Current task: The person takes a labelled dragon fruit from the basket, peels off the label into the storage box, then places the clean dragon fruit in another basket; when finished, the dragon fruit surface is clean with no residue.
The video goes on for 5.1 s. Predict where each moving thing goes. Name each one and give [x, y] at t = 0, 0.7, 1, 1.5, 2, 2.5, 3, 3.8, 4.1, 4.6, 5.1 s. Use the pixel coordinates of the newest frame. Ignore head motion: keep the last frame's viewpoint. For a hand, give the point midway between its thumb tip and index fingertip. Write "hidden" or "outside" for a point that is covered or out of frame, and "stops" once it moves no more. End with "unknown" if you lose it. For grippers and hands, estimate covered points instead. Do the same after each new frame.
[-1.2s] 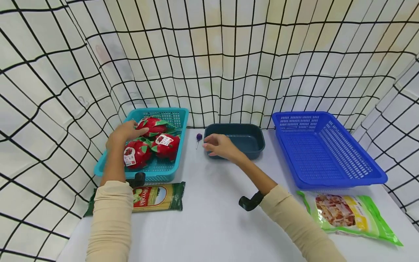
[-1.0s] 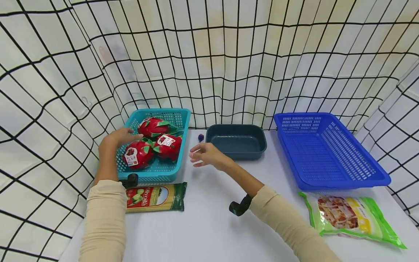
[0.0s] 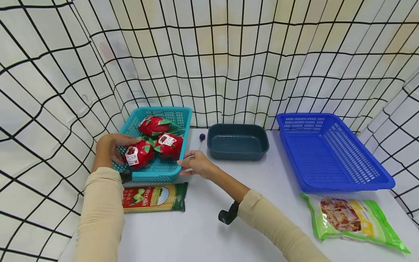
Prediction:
red dragon fruit: [139, 154] [140, 155] [140, 155] [139, 155] [136, 151] [136, 140] [151, 130] [208, 161] [218, 182] [225, 178] [229, 176]
white fruit label sticker: [132, 156] [133, 156] [134, 157] [134, 156] [132, 154] [130, 146] [145, 137] [206, 172] [219, 191] [233, 181] [238, 179]
left hand: [129, 139] [128, 144] [128, 145] [127, 143] [126, 139] [122, 128] [142, 122] [194, 152] [200, 171] [206, 169] [212, 166]
right hand: [173, 159] [173, 159] [173, 159] [172, 159] [172, 159] [173, 158] [189, 156] [229, 148] [232, 153] [227, 159] [228, 167]

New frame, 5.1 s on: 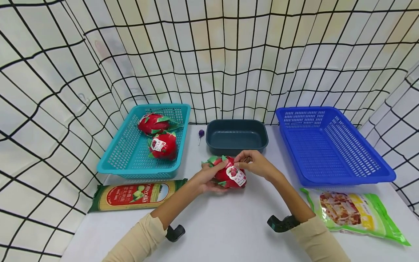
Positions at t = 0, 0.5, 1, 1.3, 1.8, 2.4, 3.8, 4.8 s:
white fruit label sticker: [236, 175] [236, 176] [235, 178] [235, 178] [235, 179] [240, 180] [223, 136] [219, 142]
right hand: [226, 164] [227, 167] [227, 169] [226, 168] [227, 171] [232, 175] [217, 134] [217, 137]

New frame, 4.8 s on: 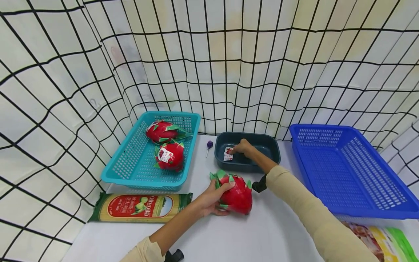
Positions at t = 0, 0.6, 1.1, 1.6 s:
right hand: [226, 148] [226, 153] [225, 152] [237, 139]

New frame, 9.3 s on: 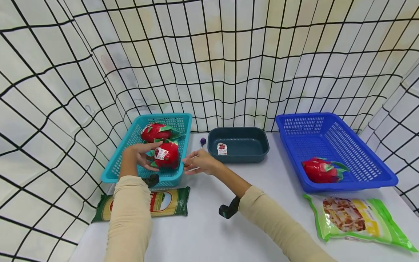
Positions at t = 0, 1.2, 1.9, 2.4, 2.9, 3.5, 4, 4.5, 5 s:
red dragon fruit: [166, 155] [168, 155] [166, 162] [164, 160] [158, 153] [174, 143] [211, 166] [223, 184] [225, 182]
white fruit label sticker: [161, 154] [163, 152] [161, 158] [161, 155] [154, 149] [171, 149] [209, 175] [224, 188] [225, 182]
left hand: [151, 146] [156, 148] [157, 152] [155, 151] [151, 142] [162, 130] [196, 152] [208, 170] [208, 169]
right hand: [177, 160] [175, 160] [176, 161] [175, 162] [181, 158] [210, 150] [230, 152] [234, 159] [229, 165]

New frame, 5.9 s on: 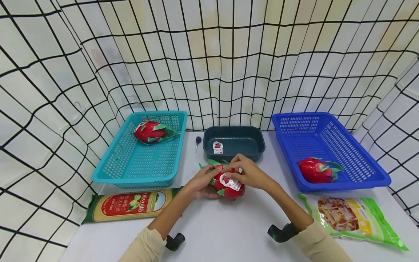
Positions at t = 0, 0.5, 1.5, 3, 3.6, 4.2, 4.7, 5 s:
red dragon fruit: [228, 182] [229, 182] [230, 182] [228, 184] [228, 186] [221, 186] stops
white fruit label sticker: [230, 181] [231, 182] [234, 182] [234, 141] [233, 146] stops
left hand: [212, 168] [213, 168] [214, 167] [210, 171] [209, 172] [203, 171] stops
right hand: [217, 174] [218, 175] [221, 174] [224, 137] [226, 143] stops

